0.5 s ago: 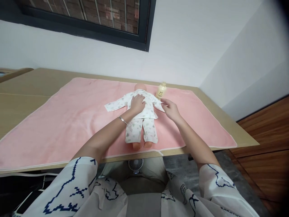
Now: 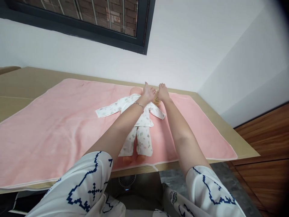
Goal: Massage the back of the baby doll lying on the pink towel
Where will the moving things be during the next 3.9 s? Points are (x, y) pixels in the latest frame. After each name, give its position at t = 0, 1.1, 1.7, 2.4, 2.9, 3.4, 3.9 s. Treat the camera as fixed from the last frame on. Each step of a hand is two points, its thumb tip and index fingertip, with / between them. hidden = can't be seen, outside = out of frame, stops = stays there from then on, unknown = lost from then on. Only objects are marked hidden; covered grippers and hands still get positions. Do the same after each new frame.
left hand: (146, 81)/(152, 87) (136, 88)/(147, 82) (132, 92)/(140, 83) (125, 89)/(139, 84) (114, 85)/(123, 83) (130, 98)/(132, 96) (129, 99)/(131, 96)
right hand: (159, 93)/(160, 84) (140, 83)/(143, 76) (134, 100)/(134, 82) (129, 106)/(129, 86) (124, 107)/(118, 103) (137, 102)/(141, 98) (138, 100)/(142, 98)

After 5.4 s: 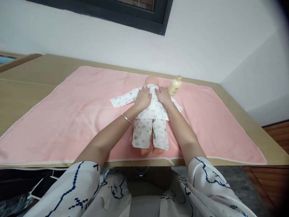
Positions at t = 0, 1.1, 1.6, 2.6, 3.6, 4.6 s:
right hand: (155, 89)/(157, 88) (153, 91)/(153, 89) (154, 89)/(155, 90) (155, 90)/(154, 91) (149, 94)/(149, 93) (154, 94)/(153, 94)

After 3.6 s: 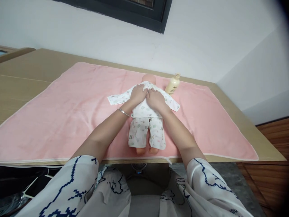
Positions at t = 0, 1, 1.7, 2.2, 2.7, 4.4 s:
left hand: (146, 88)/(145, 86) (146, 88)/(146, 86) (143, 87)/(144, 86) (143, 89)/(144, 86) (148, 82)/(149, 81) (148, 71)/(165, 72)
right hand: (148, 92)/(148, 91) (152, 92)/(151, 93) (149, 85)/(148, 82) (149, 88)/(148, 83) (167, 79)/(169, 68) (147, 74)/(146, 60)

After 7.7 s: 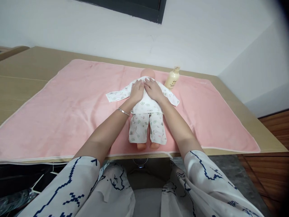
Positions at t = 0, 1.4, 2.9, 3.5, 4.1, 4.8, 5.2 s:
left hand: (143, 82)/(145, 81) (144, 85)/(145, 82) (144, 86)/(145, 82) (148, 87)/(150, 82) stops
right hand: (146, 85)/(144, 81) (148, 87)/(147, 82) (152, 85)/(154, 84) (154, 83)/(154, 83) (151, 84)/(152, 82) stops

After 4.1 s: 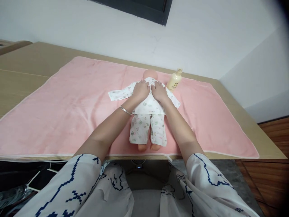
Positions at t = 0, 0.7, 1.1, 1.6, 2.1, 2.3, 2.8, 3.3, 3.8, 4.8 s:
left hand: (149, 86)/(150, 86) (150, 87)/(149, 81) (150, 86)/(146, 80) (149, 87)/(147, 83) (151, 89)/(151, 85) (148, 86)/(150, 82) (150, 85)/(147, 82) (145, 83)/(146, 81) (145, 83)/(146, 83) (168, 66)/(170, 70)
right hand: (152, 85)/(154, 82) (152, 84)/(152, 81) (152, 85)/(153, 82) (153, 86)/(154, 83) (154, 85)/(153, 85) (152, 87)/(151, 87) (152, 86)/(153, 82) (151, 83)/(151, 77) (150, 86)/(148, 81) (181, 72)/(188, 59)

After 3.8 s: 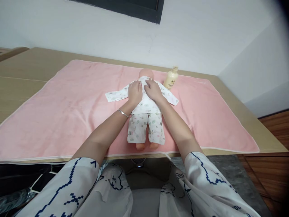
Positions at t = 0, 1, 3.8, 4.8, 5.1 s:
left hand: (140, 82)/(143, 82) (163, 64)/(166, 68) (152, 79)/(165, 69) (158, 88)/(167, 87) unknown
right hand: (146, 85)/(144, 80) (176, 69)/(183, 56) (145, 99)/(142, 47) (139, 85)/(143, 55) (141, 90)/(141, 60)

